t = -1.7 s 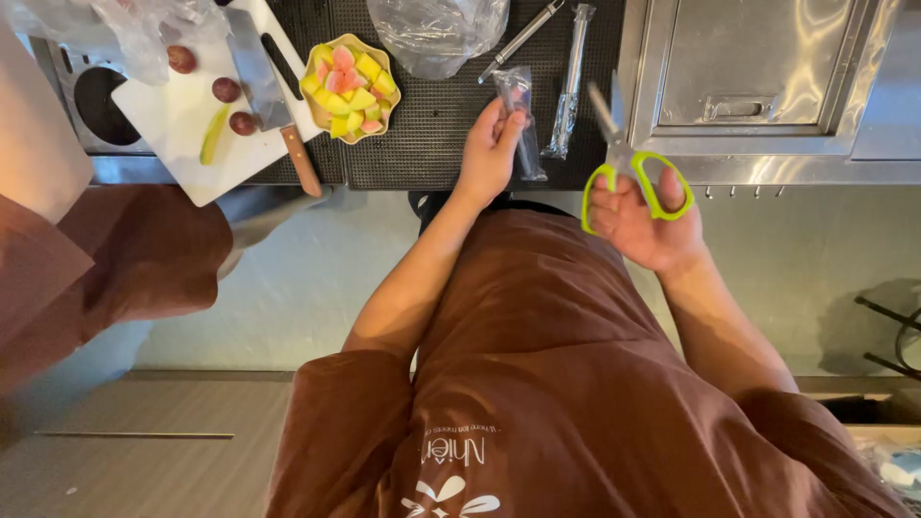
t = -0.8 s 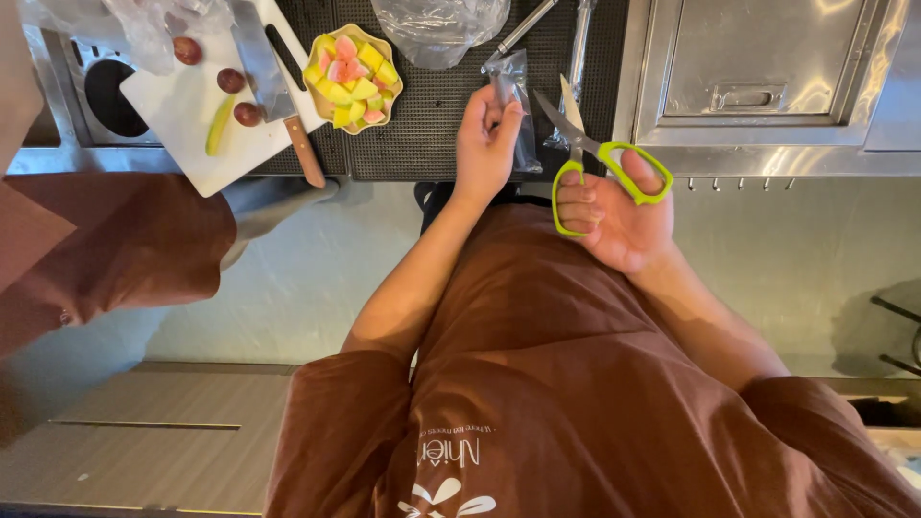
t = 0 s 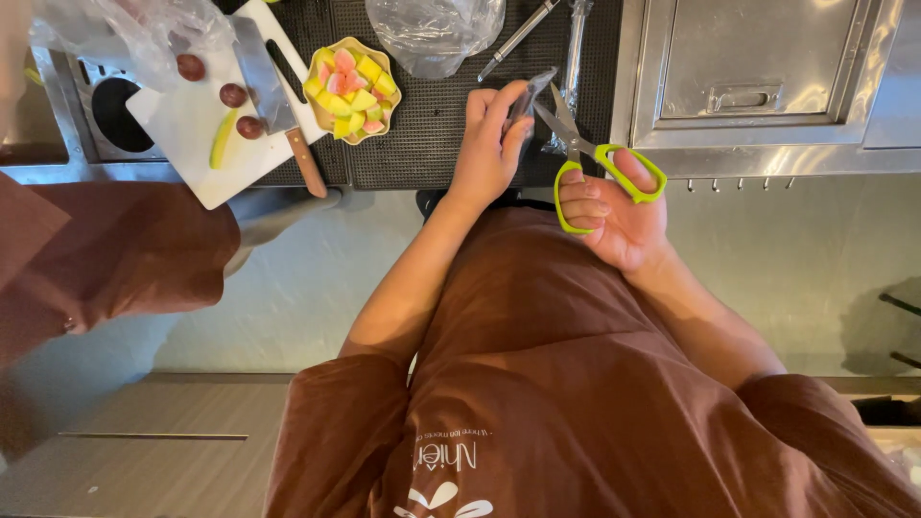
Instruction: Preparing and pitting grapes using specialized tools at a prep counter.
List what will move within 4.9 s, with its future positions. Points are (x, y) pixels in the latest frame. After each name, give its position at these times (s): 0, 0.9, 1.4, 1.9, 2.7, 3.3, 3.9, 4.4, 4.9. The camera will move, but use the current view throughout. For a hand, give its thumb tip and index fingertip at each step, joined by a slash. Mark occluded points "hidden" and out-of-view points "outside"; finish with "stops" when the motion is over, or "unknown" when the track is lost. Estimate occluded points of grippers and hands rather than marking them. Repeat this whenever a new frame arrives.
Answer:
green-handled scissors: (589, 152) (581, 140) (548, 157) (591, 121) (585, 115) stops
steel fruit corer: (524, 107) (507, 135) (513, 131) (517, 133) (511, 171) (528, 142) (513, 175) (525, 141) (622, 176)
clear plastic tool sleeve: (527, 101) (507, 130) (515, 130) (517, 131) (516, 164) (538, 133) (548, 155) (535, 178) (625, 221)
left hand: (527, 123)/(522, 86) (511, 122)/(500, 97) (523, 123)/(514, 103) (526, 124)/(523, 106) (523, 150)/(529, 146) (527, 143)/(535, 144) (513, 158)/(513, 183) (516, 123)/(513, 88) (613, 179)/(639, 167)
right hand: (628, 150)/(583, 176) (574, 168)/(564, 168) (542, 182)/(535, 186) (575, 148)/(599, 148) (625, 50)/(632, 57) (559, 123)/(557, 112) (611, 104)/(603, 101) (544, 216)/(536, 216) (628, 252)/(617, 263)

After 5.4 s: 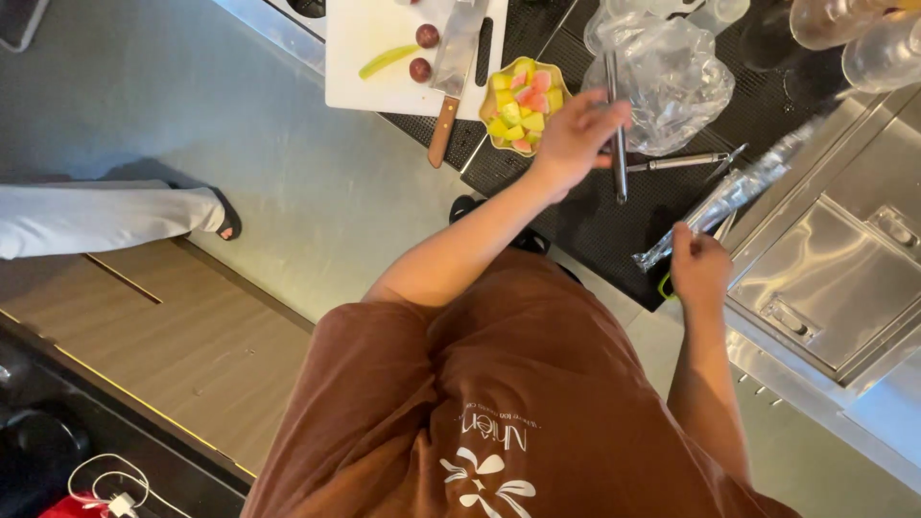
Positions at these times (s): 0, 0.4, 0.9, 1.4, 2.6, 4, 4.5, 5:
steel fruit corer: (616, 127) (625, 166) outside outside hidden hidden hidden hidden
clear plastic tool sleeve: (748, 180) (768, 163) hidden hidden hidden hidden hidden hidden
red grape: (427, 36) (427, 36) (427, 36) hidden outside hidden hidden hidden
red grape: (420, 69) (420, 69) (420, 69) hidden outside outside outside outside
left hand: (621, 108)/(621, 101) (633, 172)/(622, 172) outside outside outside outside outside outside
right hand: (689, 224)/(691, 240) (618, 213)/(630, 194) (739, 0)/outside outside outside outside (614, 55)/(628, 54) (580, 23)/(591, 9)

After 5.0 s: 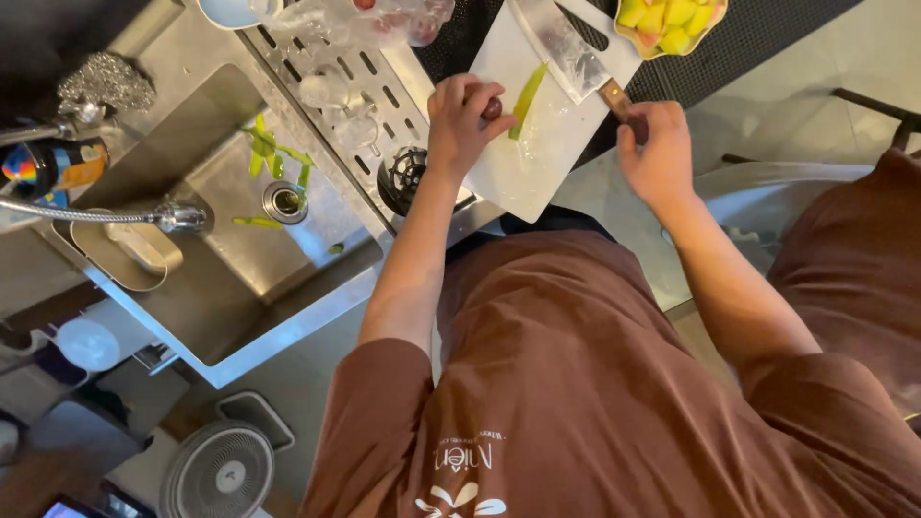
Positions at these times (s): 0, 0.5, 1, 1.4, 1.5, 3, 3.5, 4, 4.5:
steel fruit corer: hidden hidden hidden hidden hidden (604, 159) (465, 186) (378, 224) (376, 225)
red grape: hidden (477, 82) hidden hidden hidden (333, 182) stops
red grape: (491, 108) (499, 103) (494, 108) (476, 104) (478, 99) (438, 130) (349, 142) (371, 134) (382, 129)
left hand: (513, 120)/(495, 94) (509, 119)/(497, 89) (509, 120)/(484, 99) (495, 113)/(472, 94) (496, 110)/(471, 91) (420, 147)/(429, 96) (367, 162)/(359, 125) (350, 147)/(372, 95) (372, 144)/(388, 100)
right hand: (625, 130)/(635, 113) (636, 132)/(644, 115) outside unknown

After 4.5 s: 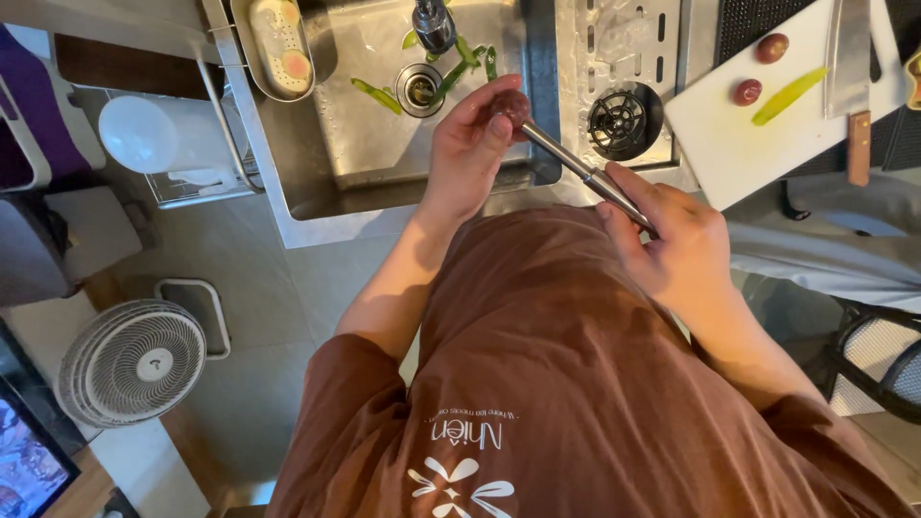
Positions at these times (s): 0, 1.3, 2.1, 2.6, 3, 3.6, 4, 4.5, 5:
steel fruit corer: (587, 174) (593, 183) (595, 186) (585, 179) (587, 184) (574, 185) (552, 187) (551, 192) (548, 196)
red grape: (509, 109) (520, 116) (527, 117) (512, 113) (494, 108) (500, 118) (488, 121) (489, 128) (490, 133)
left hand: (504, 122)/(513, 82) (528, 132)/(531, 91) (535, 137)/(535, 91) (494, 127)/(523, 95) (474, 117)/(501, 87) (479, 121)/(507, 86) (471, 107)/(495, 97) (470, 110)/(498, 109) (471, 120)/(498, 119)
right hand: (606, 208)/(611, 166) (606, 213)/(616, 177) (604, 217)/(613, 178) (597, 212)/(610, 175) (601, 217)/(611, 174) (587, 217)/(596, 176) (567, 219)/(576, 178) (565, 221)/(575, 183) (563, 226)/(572, 190)

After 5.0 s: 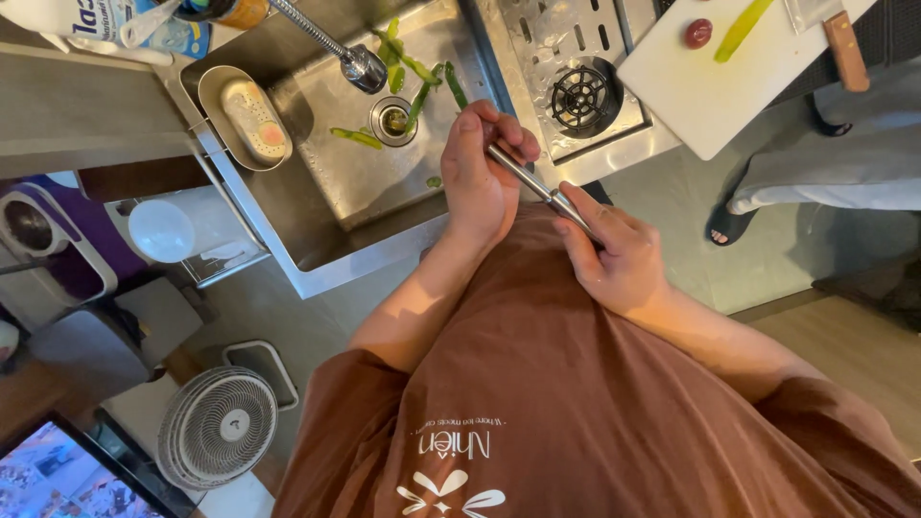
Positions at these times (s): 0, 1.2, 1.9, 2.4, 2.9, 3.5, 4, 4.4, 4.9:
steel fruit corer: (547, 194) (615, 222) (608, 199) (585, 184) (587, 184) (594, 181) (595, 176) (566, 133) (567, 139)
red grape: (486, 132) (554, 144) hidden hidden hidden hidden hidden (531, 82) (538, 84)
left hand: (467, 120)/(495, 117) (555, 95)/(560, 137) (543, 91)/(565, 121) (534, 94)/(566, 113) (553, 88)/(563, 125) (570, 85)/(587, 129) (572, 79)/(602, 98) (525, 39)/(540, 67) (527, 44)/(547, 78)
right hand: (563, 224)/(571, 187) (617, 260)/(612, 226) (613, 234)/(613, 200) (603, 213)/(576, 196) (602, 210)/(591, 188) (612, 206)/(583, 191) (609, 198)/(594, 176) (588, 153)/(576, 159) (572, 167)/(570, 163)

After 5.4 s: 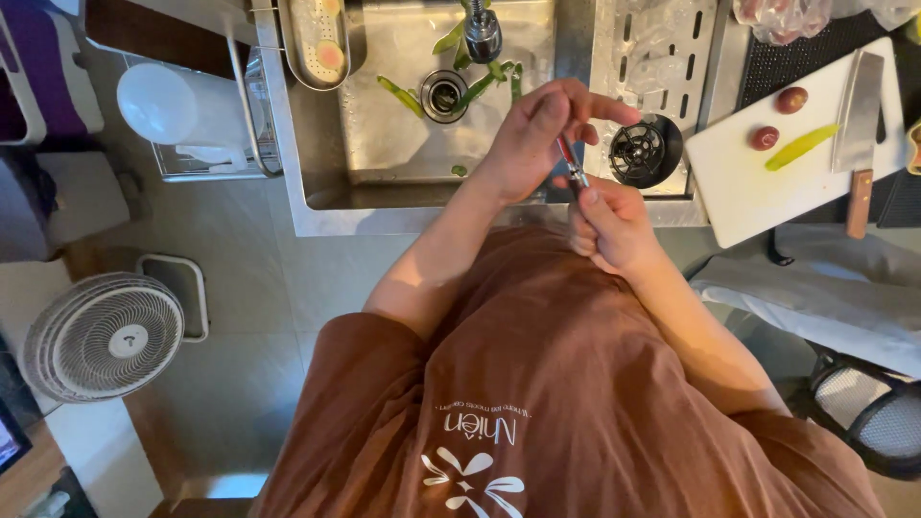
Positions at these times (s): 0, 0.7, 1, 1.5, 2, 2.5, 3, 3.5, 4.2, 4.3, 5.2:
steel fruit corer: (573, 168) (585, 166) (570, 154) (570, 156) (573, 144) (594, 130) (608, 132) (602, 134) (597, 131) (596, 131) (583, 145)
red grape: (539, 104) (545, 107) (548, 109) (549, 110) (567, 113) (584, 115) (595, 109) (583, 99) (585, 104) (583, 104) (570, 123)
left hand: (553, 98)/(574, 124) (570, 86)/(590, 95) (549, 75)/(566, 103) (552, 77)/(558, 109) (572, 95)/(580, 118) (604, 120)/(605, 106) (612, 126)/(616, 81) (593, 116)/(593, 74) (552, 92)/(570, 82) (554, 94)/(572, 82) (547, 100)/(567, 100)
right hand: (590, 191)/(558, 187) (585, 188)/(592, 157) (578, 173)/(573, 188) (570, 175)/(572, 162) (571, 165)/(569, 145) (595, 158)/(584, 162) (614, 158)/(593, 142) (610, 162)/(590, 153) (605, 161)/(601, 133) (602, 162)/(601, 134) (586, 176)/(599, 142)

